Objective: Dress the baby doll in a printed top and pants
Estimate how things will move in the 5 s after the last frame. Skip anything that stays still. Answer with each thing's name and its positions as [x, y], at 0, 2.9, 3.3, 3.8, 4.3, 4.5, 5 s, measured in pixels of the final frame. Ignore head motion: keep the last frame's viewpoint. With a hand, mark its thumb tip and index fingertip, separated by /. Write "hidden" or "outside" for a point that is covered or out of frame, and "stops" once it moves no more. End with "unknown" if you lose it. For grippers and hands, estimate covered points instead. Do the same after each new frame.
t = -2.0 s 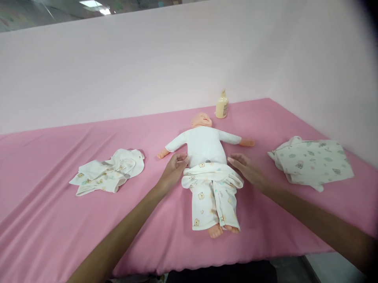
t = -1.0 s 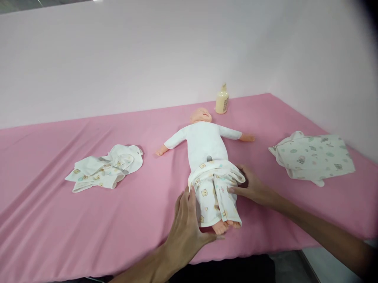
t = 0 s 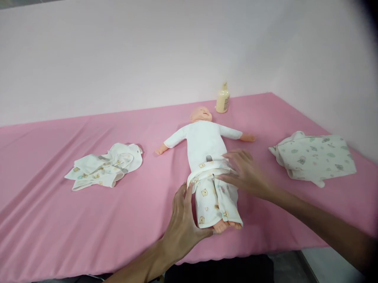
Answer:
white baby pants with yellow bear print: [215, 191] [217, 201] [212, 207] [206, 216] [214, 215] [218, 215] [218, 220]
left hand: [218, 228]/[190, 183] [217, 230]/[190, 187] [216, 229]/[188, 187] [210, 235]/[185, 188] unknown
right hand: [220, 177]/[223, 161] [237, 186]/[231, 173] [203, 199]/[209, 194] [208, 230]/[216, 229] [249, 201]/[233, 180] [239, 208]/[231, 183] [239, 219]/[230, 203]

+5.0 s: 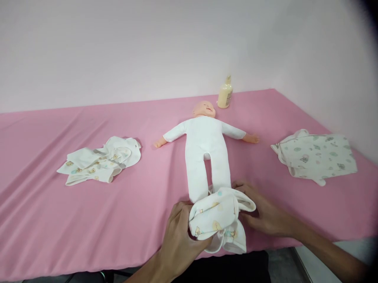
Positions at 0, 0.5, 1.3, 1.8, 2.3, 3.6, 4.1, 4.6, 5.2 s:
white baby pants with yellow bear print: [220, 218] [219, 219] [221, 230] [221, 245] [222, 259] [214, 230] [211, 160] [199, 138] [187, 93]
left hand: [212, 228]/[199, 214] [211, 230]/[197, 215] [208, 234]/[198, 227] [202, 241]/[200, 244] [197, 251]/[204, 243] [181, 218]/[188, 214] [168, 102]/[166, 126] [168, 114]/[170, 116] [127, 54]/[117, 48]
right hand: [242, 217]/[233, 200] [233, 238]/[236, 195] [230, 239]/[233, 232] [236, 241]/[233, 240] [238, 251]/[232, 238] [255, 194]/[248, 200] unknown

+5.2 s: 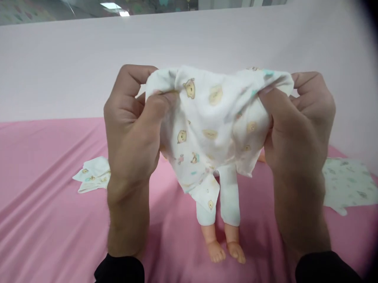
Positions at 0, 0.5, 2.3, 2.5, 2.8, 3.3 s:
white baby pants with yellow bear print: [214, 122] hidden [273, 138] [220, 131] [171, 120] hidden
left hand: [174, 95]/[171, 94] [198, 101]/[175, 128] [250, 172]/[257, 160] [226, 137]/[212, 95] [170, 104]/[158, 80] unknown
right hand: [265, 91]/[281, 97] [290, 86]/[311, 100] [271, 92]/[301, 74] unknown

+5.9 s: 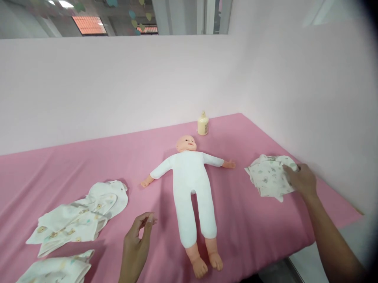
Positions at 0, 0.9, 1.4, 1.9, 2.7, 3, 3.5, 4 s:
white baby top with green print: [253, 171] [253, 171] [253, 171] [269, 164] [203, 177] [187, 182] [193, 177] [177, 167]
folded white baby pants with green print: [276, 176] [281, 172] [284, 182] [279, 204] stops
left hand: [152, 218]/[151, 217] [183, 211]/[188, 204] [183, 208]/[188, 201] [186, 210]/[191, 202] [220, 209]/[207, 167] [178, 183]/[181, 173] [151, 165]/[158, 170] [103, 167]/[102, 181]
right hand: [284, 166]/[294, 168] [307, 159]/[305, 161] [310, 161]/[306, 164] [287, 162]/[293, 166] [207, 171]/[200, 161] [202, 180]/[201, 155] [224, 150]/[222, 158] [244, 136]/[240, 138]

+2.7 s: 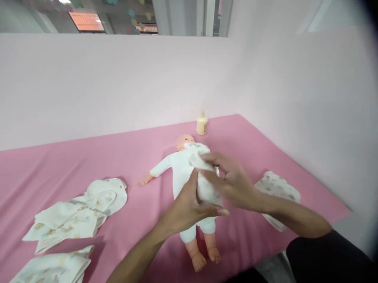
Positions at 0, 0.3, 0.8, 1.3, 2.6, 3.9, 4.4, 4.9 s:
white baby top with green print: [204, 173] [188, 178] [194, 173] [178, 163] [158, 175] [130, 173] [132, 183] [159, 225]
left hand: [220, 202]/[208, 164] [180, 177]/[183, 169] [154, 160]/[161, 165] [108, 161]/[108, 174] [84, 165]/[88, 166] [65, 195]/[86, 185] [52, 195]/[68, 191] unknown
right hand: [208, 165]/[202, 156] [204, 173]/[204, 149] [224, 147]/[222, 155] [243, 135]/[239, 136] [224, 144]/[217, 147] [153, 221]/[156, 192] [193, 157]/[186, 159] [228, 174]/[216, 175]

